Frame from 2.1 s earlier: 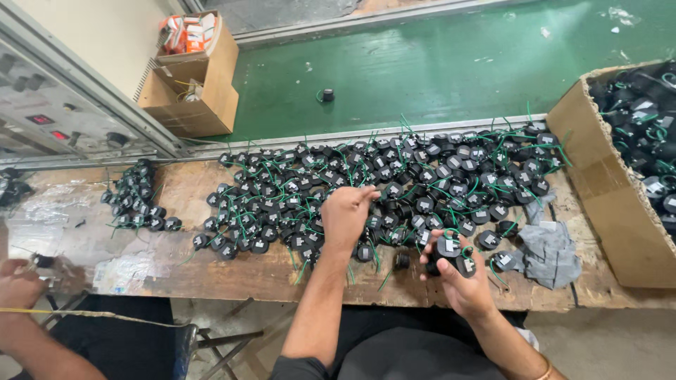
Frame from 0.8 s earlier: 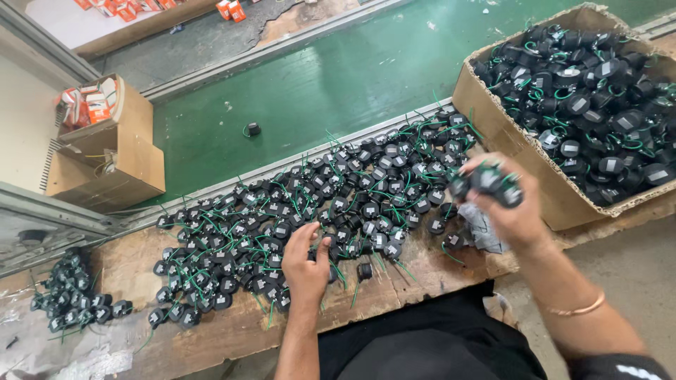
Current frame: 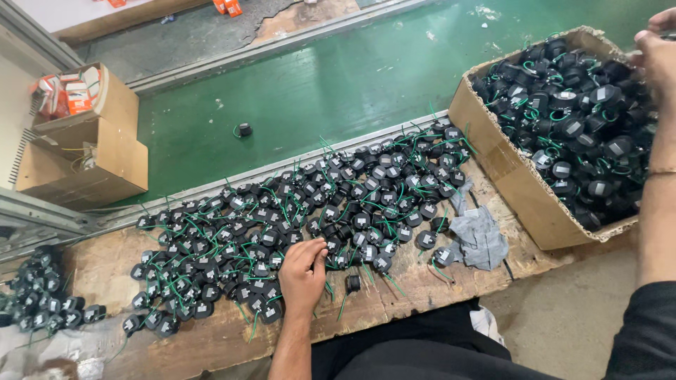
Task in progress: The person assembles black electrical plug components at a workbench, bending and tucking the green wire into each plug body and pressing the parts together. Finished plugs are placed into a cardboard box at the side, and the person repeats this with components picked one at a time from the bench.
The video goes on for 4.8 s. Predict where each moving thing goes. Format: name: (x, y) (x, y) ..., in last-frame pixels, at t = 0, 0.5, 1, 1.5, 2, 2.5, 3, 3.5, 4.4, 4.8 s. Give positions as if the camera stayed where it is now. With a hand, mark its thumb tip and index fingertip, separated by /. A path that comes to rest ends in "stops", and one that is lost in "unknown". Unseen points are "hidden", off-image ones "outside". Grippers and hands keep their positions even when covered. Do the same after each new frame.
black plug with green wire: hidden hidden hidden (365, 286) (363, 278) (395, 276) (395, 282) (397, 279) hidden hidden
black plug with green wire: hidden hidden hidden hidden hidden (331, 217) (380, 275) (391, 269) hidden hidden
black plug with green wire: hidden hidden hidden hidden hidden hidden hidden hidden (371, 292) (406, 287)
left hand: (324, 250)/(322, 244) (302, 224)/(304, 219) (292, 236)/(296, 232) (344, 255)/(350, 254) (359, 274)/(338, 265) (330, 227)/(332, 219) (369, 284)/(362, 275) (344, 256)/(339, 243) (366, 276)/(345, 271) (313, 219)/(309, 218)
right hand: (629, 22)/outside (601, 47)/(602, 25) (585, 58)/(583, 33) (363, 303)/(349, 289) (364, 288)/(356, 268) (380, 288)/(375, 248) (380, 286)/(372, 263) (381, 281)/(383, 248) (371, 311)/(366, 281) (378, 299)/(394, 287)

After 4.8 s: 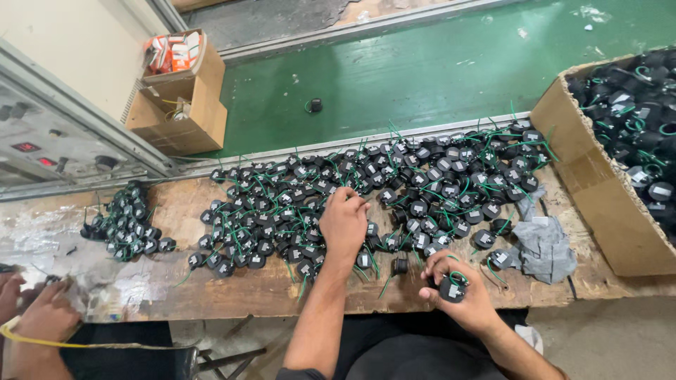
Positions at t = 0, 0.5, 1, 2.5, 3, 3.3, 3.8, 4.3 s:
black plug with green wire: (452, 288) (444, 276) (455, 281) hidden hidden hidden hidden hidden
black plug with green wire: hidden hidden hidden hidden hidden hidden (420, 271) (441, 274)
left hand: (368, 204)/(364, 203) (405, 255)/(408, 248) (400, 274)/(387, 260) (371, 246)/(365, 241) (380, 209)/(374, 185) (379, 189)/(374, 181) (413, 248)/(419, 245) (409, 243)/(393, 234)
right hand: (421, 294)/(440, 285) (413, 277)/(415, 251) (423, 288)/(425, 262) (612, 163)/(651, 134) (445, 284)/(446, 276) (433, 295)/(430, 284) (413, 282)/(409, 248) (424, 280)/(432, 260)

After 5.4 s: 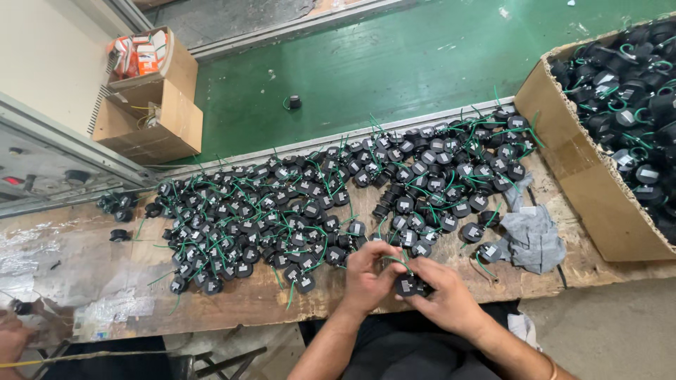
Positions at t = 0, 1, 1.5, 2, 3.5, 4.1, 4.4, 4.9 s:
black plug with green wire: (423, 287) (445, 281) (441, 264) hidden hidden hidden hidden hidden
black plug with green wire: (406, 284) (438, 270) (446, 252) hidden hidden hidden hidden hidden
black plug with green wire: hidden hidden (379, 247) (425, 266) (453, 276) (475, 276) outside hidden
black plug with green wire: hidden hidden hidden hidden (428, 264) (451, 263) outside hidden
left hand: (406, 263)/(395, 251) (364, 225)/(378, 213) (379, 229)/(380, 223) (425, 267)/(412, 257) (409, 256)/(419, 247) (381, 243)/(369, 232) (376, 241)/(372, 218) (361, 238)/(368, 218)
right hand: (403, 296)/(407, 267) (421, 278)/(425, 247) (423, 280)/(427, 237) (414, 281)/(420, 257) (419, 280)/(422, 252) (444, 277)/(451, 250) (658, 158)/outside (612, 194)/(626, 186)

